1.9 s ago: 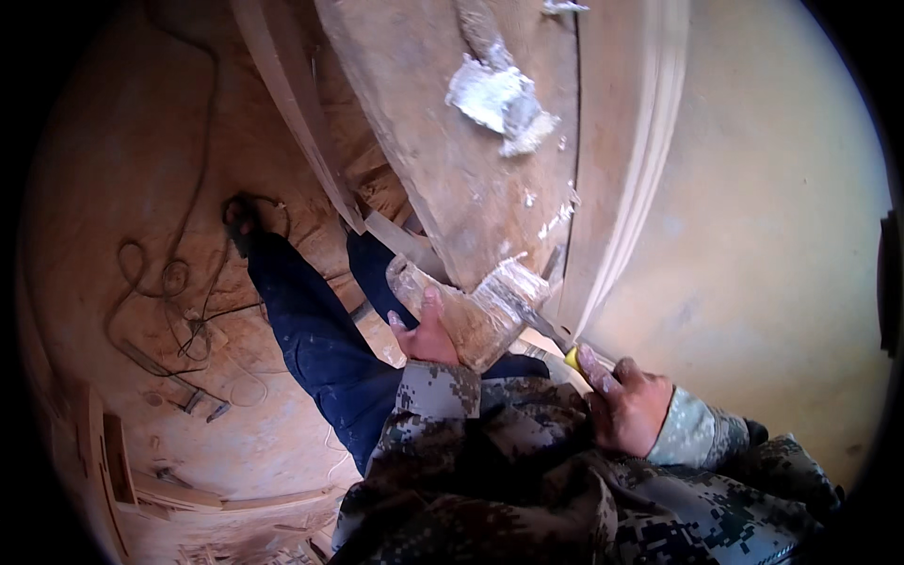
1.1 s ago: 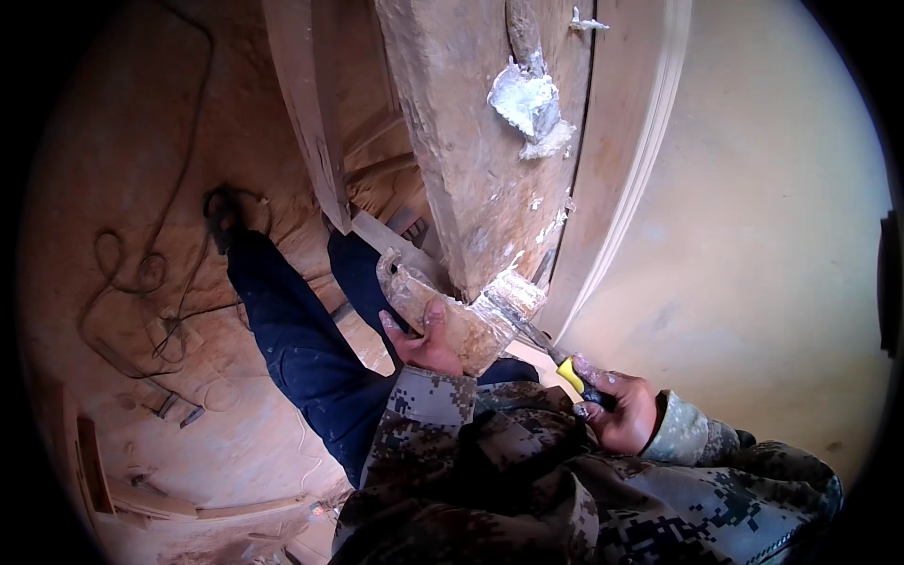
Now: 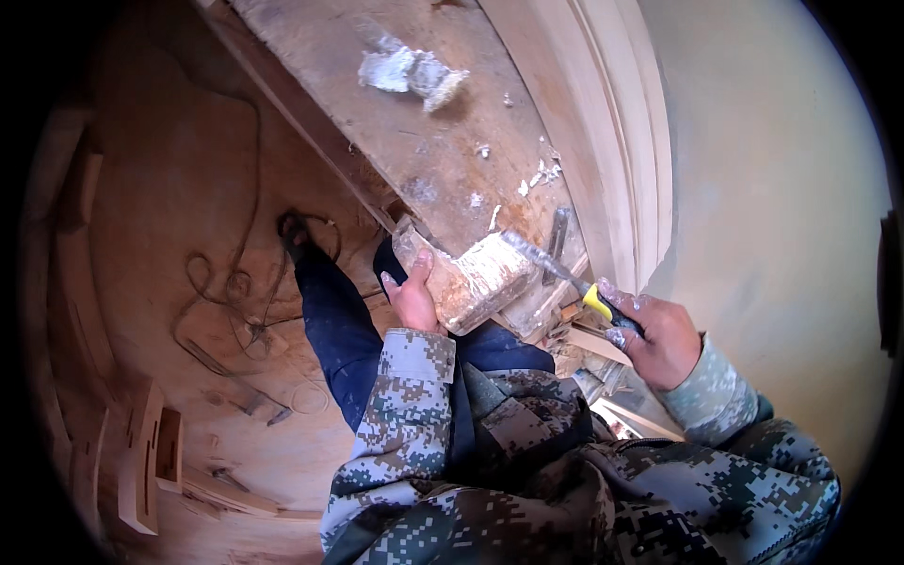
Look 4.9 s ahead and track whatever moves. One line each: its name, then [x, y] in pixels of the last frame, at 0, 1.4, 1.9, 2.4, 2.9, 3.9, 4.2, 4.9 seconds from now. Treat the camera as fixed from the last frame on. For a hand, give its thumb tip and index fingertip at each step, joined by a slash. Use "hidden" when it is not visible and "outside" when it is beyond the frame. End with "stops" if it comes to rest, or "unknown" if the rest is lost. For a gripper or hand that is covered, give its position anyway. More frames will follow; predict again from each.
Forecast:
cut-open glue-crusted plastic jug: [463, 285] [476, 300] [479, 306] [478, 309] [476, 305] [478, 317] stops
narrow saw with yellow and black handle: [589, 294] [590, 314] [589, 298] [579, 318] [594, 298] [589, 301] [589, 293] [616, 301]
left hand: [421, 254]/[413, 252] [435, 266]/[406, 290] [436, 271]/[409, 297] [435, 277]/[409, 289] [433, 275]/[414, 282] [434, 282]/[404, 303] stops
right hand: [614, 339]/[602, 287] [624, 355]/[597, 304] [631, 333]/[596, 293] [606, 356]/[579, 304] [616, 334]/[599, 286] [607, 330]/[585, 286] [639, 335]/[606, 286] [660, 339]/[629, 294]

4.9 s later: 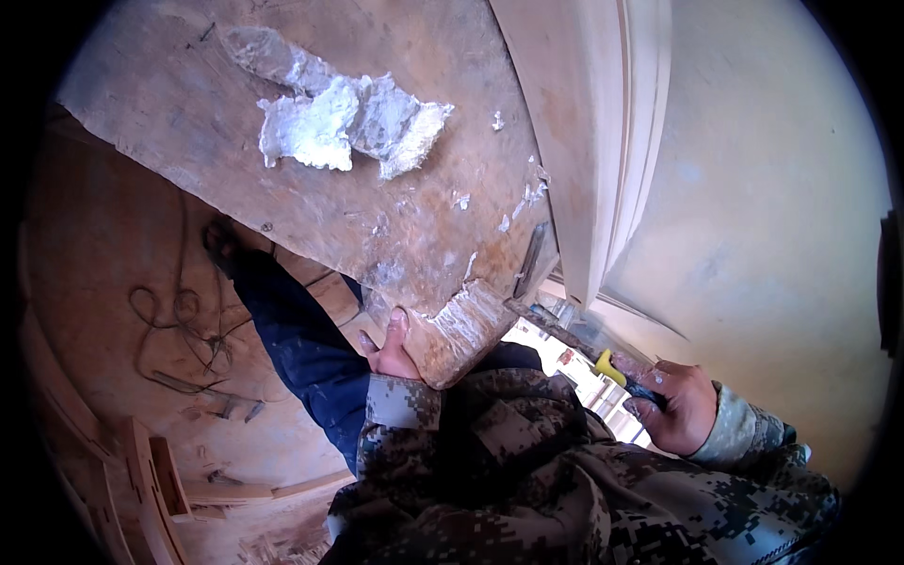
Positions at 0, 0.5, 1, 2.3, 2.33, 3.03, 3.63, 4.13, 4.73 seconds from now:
cut-open glue-crusted plastic jug: [444, 333] [441, 341] [438, 344] [446, 345] [445, 345] [449, 357] [444, 339] [447, 340] [448, 347]
narrow saw with yellow and black handle: [602, 363] [601, 373] [589, 383] [585, 354] [583, 357] [595, 357] [589, 365] [570, 344] [594, 344]
left hand: [395, 312]/[364, 327] [396, 315]/[364, 321] [392, 320]/[368, 318] [389, 324]/[361, 333] [390, 324]/[363, 332] [393, 330]/[367, 335] [398, 319]/[366, 322] [400, 318]/[363, 325] [433, 343]/[341, 343]
right hand: [639, 403]/[616, 362] [636, 420]/[613, 368] [620, 430]/[599, 380] [622, 400]/[591, 349] [619, 404]/[590, 352] [634, 391]/[598, 339] [626, 405]/[597, 351] [603, 387]/[577, 329] [613, 375]/[598, 331]

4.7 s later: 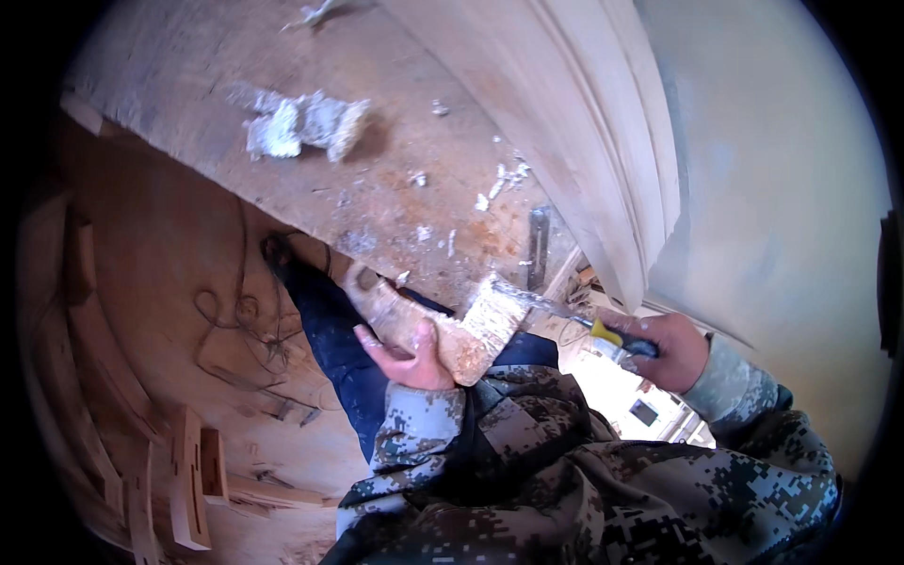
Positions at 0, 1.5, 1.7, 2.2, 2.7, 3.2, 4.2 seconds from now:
cut-open glue-crusted plastic jug: [449, 332] [495, 238] [478, 211] [532, 242] [517, 269] [499, 267] [507, 267]
narrow saw with yellow and black handle: [597, 329] [587, 285] [592, 249] [624, 259] [584, 248] [552, 252] [572, 281]
left hand: [428, 324]/[356, 325] [476, 219]/[479, 184] [470, 170]/[460, 116] [519, 250]/[541, 210] [482, 317]/[498, 317] [483, 336]/[478, 337] [468, 325]/[476, 332]
right hand: [623, 365]/[599, 314] [624, 304]/[605, 284] [646, 271]/[605, 239] [657, 268]/[649, 257] [622, 244]/[604, 234] [589, 267]/[561, 241] [601, 301]/[572, 275]

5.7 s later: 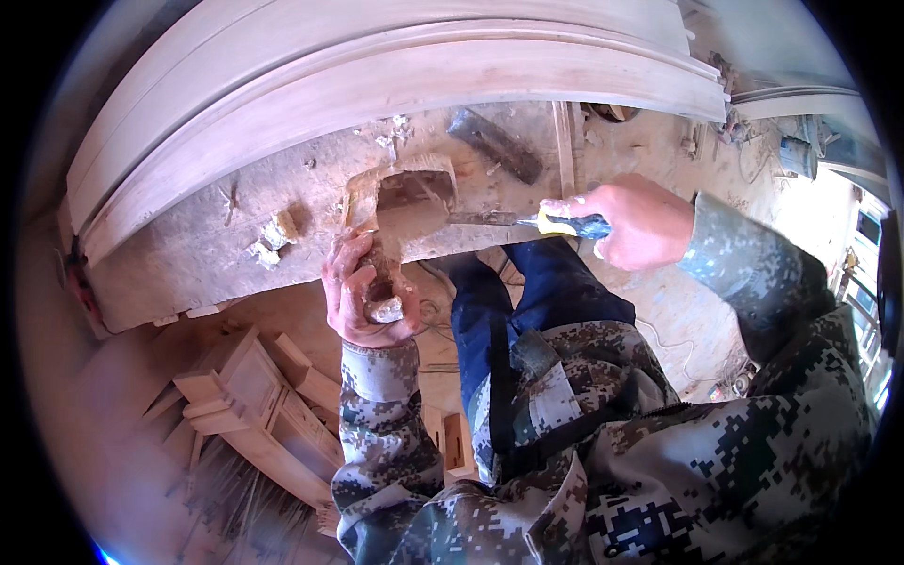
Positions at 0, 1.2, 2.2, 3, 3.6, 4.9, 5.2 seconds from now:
cut-open glue-crusted plastic jug: [400, 216] [404, 213] [394, 230] [404, 223] [383, 226] [384, 228] [386, 221]
narrow saw with yellow and black handle: [544, 222] [529, 230] [524, 235] [515, 282] [497, 241] [488, 263] [490, 256]
left hand: [410, 284]/[378, 268] [403, 270]/[370, 257] [394, 266]/[363, 257] [382, 267]/[354, 256] [384, 271]/[351, 260] [385, 282]/[355, 273] [384, 271]/[353, 267]
right hand: [609, 237]/[550, 208] [584, 255]/[535, 220] [580, 260]/[526, 229] [542, 317]/[516, 261] [563, 260]/[508, 231] [529, 302]/[495, 251] [526, 298]/[493, 255]

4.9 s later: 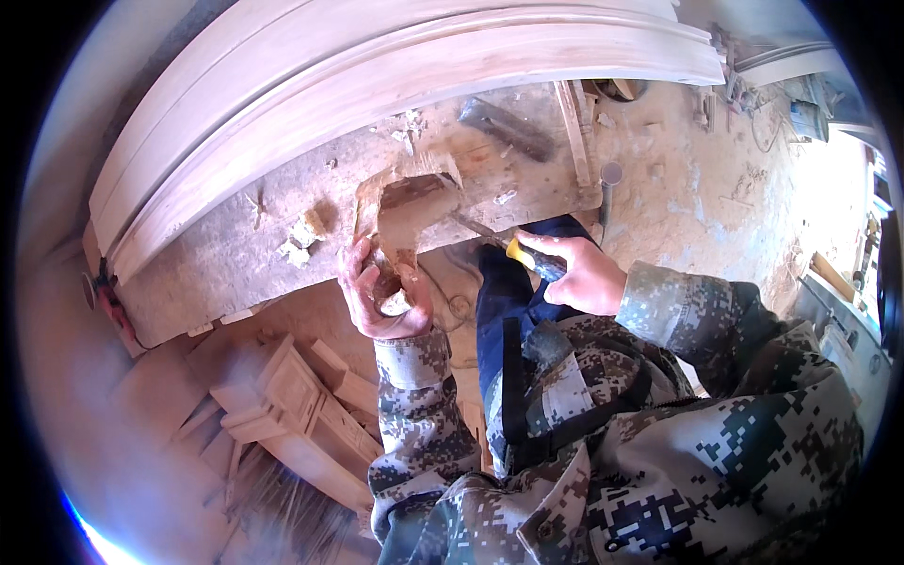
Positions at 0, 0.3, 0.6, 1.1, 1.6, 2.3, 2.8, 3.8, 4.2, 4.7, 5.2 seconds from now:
narrow saw with yellow and black handle: [514, 249] [515, 240] [501, 244] [516, 228] [510, 216] [521, 220] [506, 211] [520, 190] [501, 141] [444, 110] [444, 110]
left hand: [408, 272]/[375, 264] [407, 262]/[373, 258] [420, 265]/[387, 256] [416, 255]/[385, 250] [411, 260]/[385, 254] [412, 256]/[375, 252] [406, 251]/[375, 258] [403, 250]/[369, 251] [400, 253]/[324, 245] [379, 257]/[338, 251] [474, 230]/[420, 205]
right hand: [559, 287]/[520, 236] [554, 280]/[518, 239] [540, 291]/[505, 238] [556, 260]/[525, 228] [562, 242]/[520, 220] [562, 236]/[522, 213] [563, 225]/[516, 206] [582, 201]/[528, 180] [548, 163]/[517, 140] [454, 167]/[439, 107] [422, 202]/[398, 153]

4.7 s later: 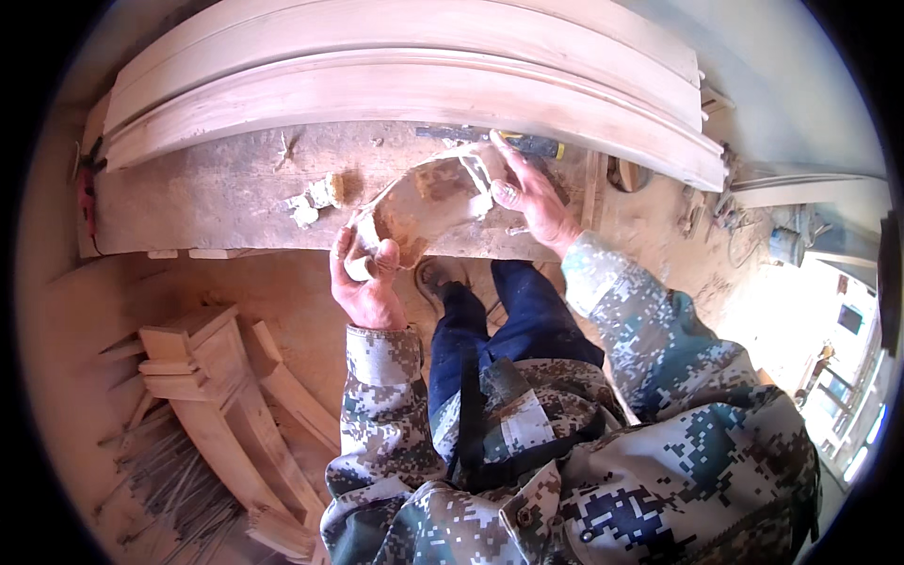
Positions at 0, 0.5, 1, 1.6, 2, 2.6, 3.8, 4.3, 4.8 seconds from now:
cut-open glue-crusted plastic jug: [424, 203] [413, 226] [417, 228] [436, 221] [428, 209] [423, 209] [402, 207] [426, 202] [422, 222]
left hand: [390, 244]/[347, 226] [487, 249]/[445, 211] [472, 225]/[470, 217] [460, 226]/[455, 216] [453, 224]/[445, 209] [458, 225]/[446, 218] [423, 223]/[401, 218] [442, 252]/[449, 221] [417, 270]/[419, 245]
right hand: [486, 190]/[491, 137] [450, 209]/[444, 159] [461, 215]/[456, 168] [495, 202]/[486, 159] [488, 188]/[481, 158] [471, 180]/[460, 150] [437, 187]/[452, 137] [468, 213]/[473, 201] [544, 206]/[548, 171]

